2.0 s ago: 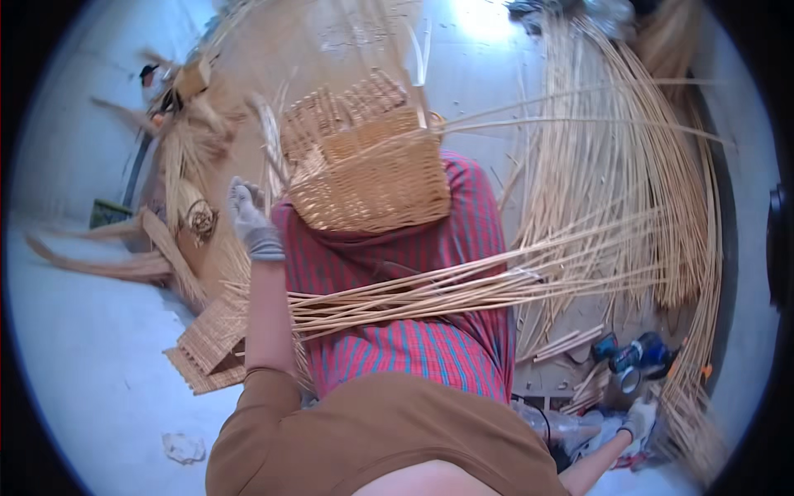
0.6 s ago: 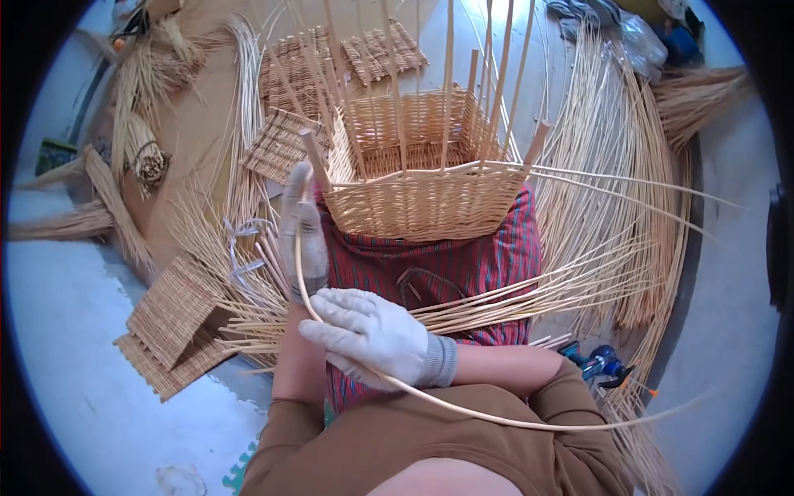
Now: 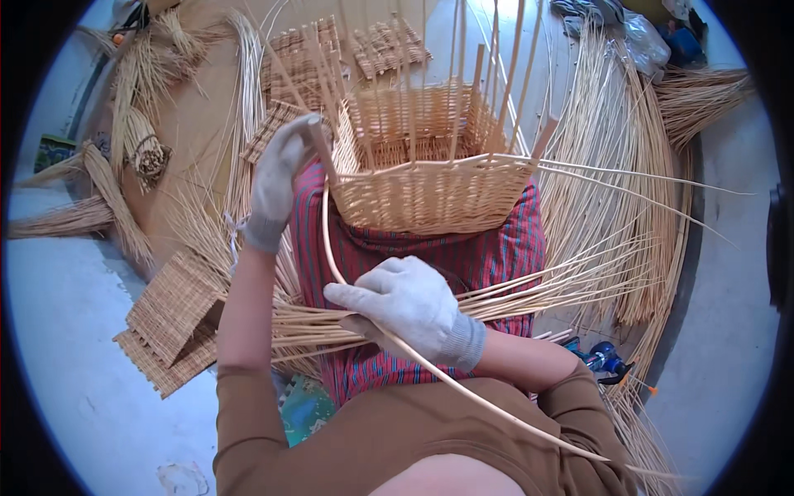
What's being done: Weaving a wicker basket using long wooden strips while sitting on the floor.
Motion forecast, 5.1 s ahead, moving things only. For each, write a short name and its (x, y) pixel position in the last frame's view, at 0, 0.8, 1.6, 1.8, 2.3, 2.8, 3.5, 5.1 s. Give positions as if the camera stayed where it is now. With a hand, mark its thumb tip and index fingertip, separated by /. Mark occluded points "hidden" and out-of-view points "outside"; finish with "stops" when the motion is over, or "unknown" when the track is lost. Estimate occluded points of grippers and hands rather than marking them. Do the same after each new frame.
wicker basket with upright stakes: (428, 161) (412, 165) (417, 161) (422, 157) (425, 160) (420, 162) (414, 165) (421, 165)
long wicker strip: (453, 384) (553, 174) (548, 191) (557, 212) (616, 169) (492, 135) (628, 176) hidden
left hand: (288, 136)/(314, 120) (352, 164)/(347, 160) (368, 165)/(346, 161) (370, 146)/(339, 160) (397, 149)/(383, 140) (419, 149)/(415, 163) (486, 146)/(481, 157) (315, 192)/(295, 165)
right hand: (355, 318)/(337, 294) (444, 165)/(463, 168) (487, 165)/(478, 159) (466, 187)/(445, 182) (531, 151)/(534, 143) (523, 113)/(549, 78) (569, 116)/(578, 109) (497, 156)/(491, 150)

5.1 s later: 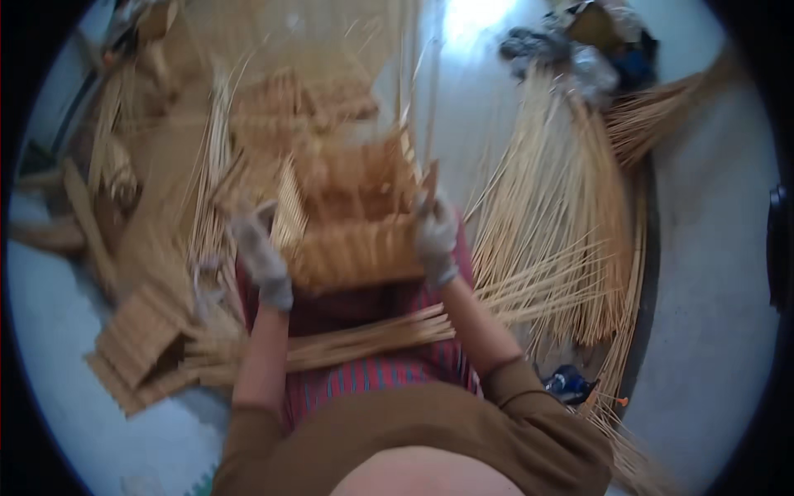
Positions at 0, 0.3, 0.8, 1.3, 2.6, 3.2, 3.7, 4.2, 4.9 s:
wicker basket with upright stakes: (351, 211) (343, 218) (345, 220) (342, 215) (336, 218) (334, 217) (328, 223) (329, 226) (346, 214)
long wicker strip: hidden hidden (410, 258) (481, 215) (417, 153) (503, 158) (522, 158) (318, 290) hidden
left hand: (262, 234)/(247, 210) (262, 224)/(251, 202) (279, 291)/(280, 282) (348, 228)/(338, 206) (409, 195)/(401, 206) (422, 221)/(407, 171) (409, 196)/(400, 152) (400, 212)/(371, 171) (491, 132)/(445, 79)
right hand: (418, 199)/(414, 195) (419, 209)/(429, 189) (459, 246)/(460, 236) (527, 210)/(527, 201) (456, 112)/(454, 103) (485, 157)/(461, 154) (522, 154)/(487, 164) (421, 155)/(405, 139) (402, 180)/(415, 178)

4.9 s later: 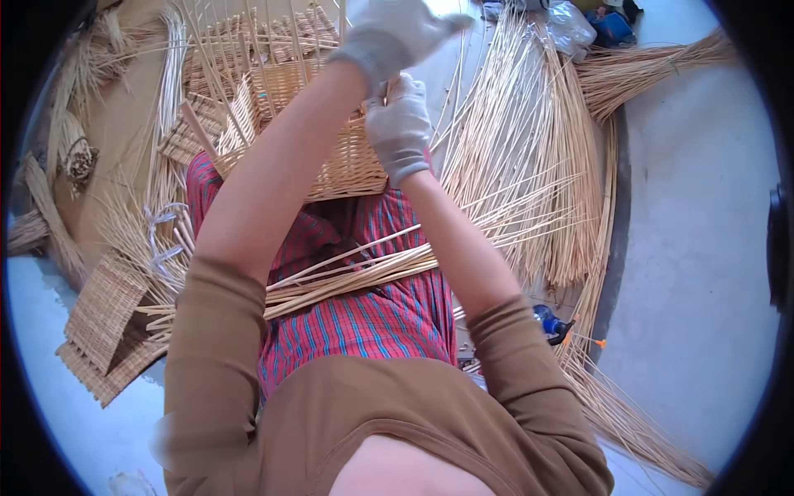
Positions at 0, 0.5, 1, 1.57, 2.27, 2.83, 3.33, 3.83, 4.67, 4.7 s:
long wicker strip: hidden hidden (462, 111) (463, 127) (372, 69) (513, 111) stops
long wicker strip: hidden hidden hidden hidden hidden (330, 251) (453, 126) (467, 118) (468, 84) (470, 81)
left hand: (473, 34)/outside (256, 235)/(257, 213) (290, 206)/(300, 197) (275, 156)/(263, 120) (330, 112)/(320, 130) (272, 198)/(277, 179) (265, 173)/(253, 155) (287, 124)/(274, 117) (311, 101)/(291, 94) (312, 99)/(283, 92)
right hand: (370, 92)/(384, 91) (354, 174)/(364, 149) (376, 155)/(374, 134) (476, 121)/(476, 116) (412, 50)/(441, 14) (365, 238)/(365, 237) (424, 133)/(421, 120) (422, 119)/(421, 111) (437, 85)/(434, 74) (429, 89)/(426, 78)

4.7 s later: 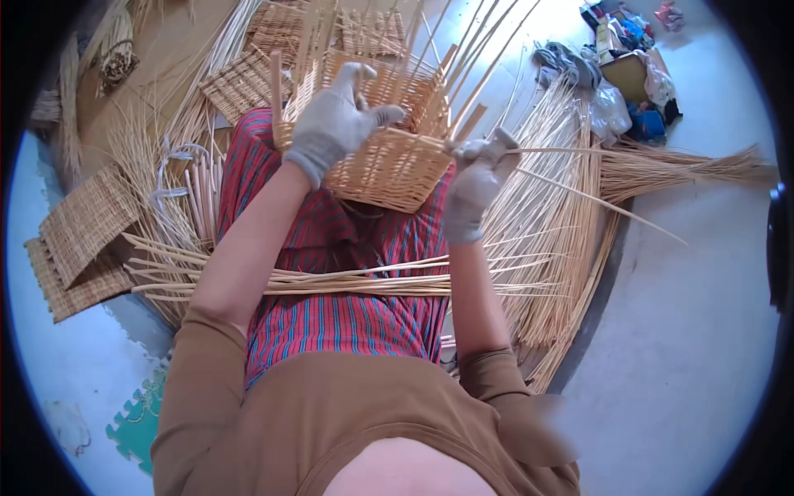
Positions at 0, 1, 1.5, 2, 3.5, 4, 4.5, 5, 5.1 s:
wicker basket with upright stakes: (370, 130) (365, 135) (350, 136) (366, 128) (366, 128) (365, 126) (377, 124) (377, 121) (362, 126)
long wicker strip: (533, 150) (497, 137) (533, 172) (360, 131) hidden hidden hidden hidden hidden
long wicker strip: hidden hidden hidden hidden (472, 181) (484, 177) (488, 120) (413, 41) (389, 28)
left hand: (393, 108)/(364, 89) (440, 142)/(448, 100) (435, 146)/(455, 103) (409, 116)/(413, 91) (294, 168)/(299, 169) (288, 129)/(282, 105) (338, 123)/(339, 120) (335, 104)/(336, 109) (334, 112)/(332, 119)
right hand: (498, 143)/(497, 133) (498, 135)/(505, 126) (493, 163)/(506, 159) (488, 96)/(503, 80) (445, 177)/(450, 151) (448, 162)/(450, 166) (449, 113)/(455, 106) (393, 32)/outside (379, 46)/(427, 1)

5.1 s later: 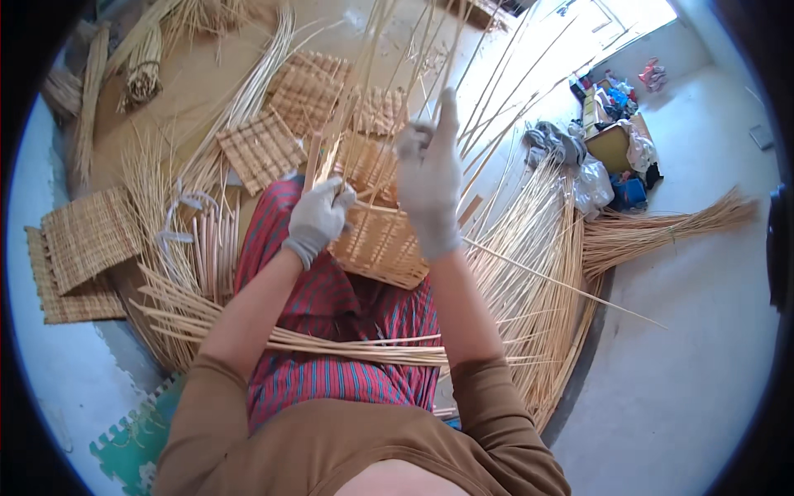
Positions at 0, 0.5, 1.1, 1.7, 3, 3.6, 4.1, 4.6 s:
wicker basket with upright stakes: (378, 208) (393, 209) (387, 211) (382, 211) (392, 206) (400, 205) (405, 200) (391, 203)
long wicker strip: (416, 124) (430, 113) (549, 216) (502, 225) hidden hidden hidden hidden
long wicker strip: hidden hidden hidden hidden (452, 267) (352, 364) (358, 356) (474, 247)
left hand: (357, 193)/(353, 199) (352, 191)/(345, 193) (367, 187)/(348, 189) (425, 211)/(409, 220) (297, 244)/(322, 228) (320, 207)/(321, 178) (311, 130)/(327, 173) (332, 167)/(335, 183)
right hand: (409, 144)/(453, 105) (421, 116)/(460, 105) (464, 228)/(459, 224) (500, 221)/(510, 207) (424, 269)/(394, 259) (282, 311)/(280, 302) (308, 299)/(324, 312) (400, 225)/(416, 225)

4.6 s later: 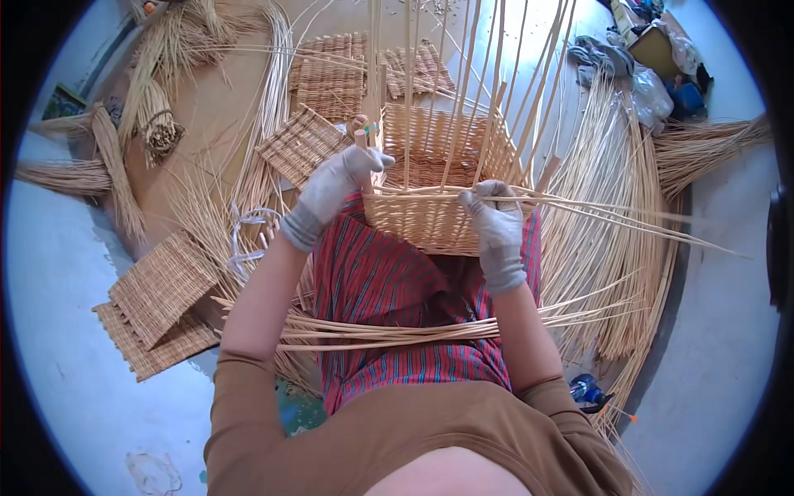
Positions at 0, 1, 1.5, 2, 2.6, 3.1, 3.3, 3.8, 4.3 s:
long wicker strip: (546, 202) (541, 208) (602, 203) (501, 143) (614, 216) (594, 183) hidden hidden hidden
left hand: (368, 160)/(379, 172) (396, 157)/(367, 178) (439, 161)/(438, 179) (442, 173)/(434, 187) (500, 160)/(491, 148) (508, 183)/(498, 177) (365, 140)/(348, 124) (551, 261)/(547, 266) (539, 155)/(554, 155)
right hand: (463, 194)/(479, 190) (483, 223)/(458, 222) (528, 187)/(539, 183) (516, 130)/(520, 96) (586, 199)/(589, 195) (540, 171)/(569, 137) (534, 190)/(558, 165) (520, 217)/(525, 198) (497, 226)/(523, 199)

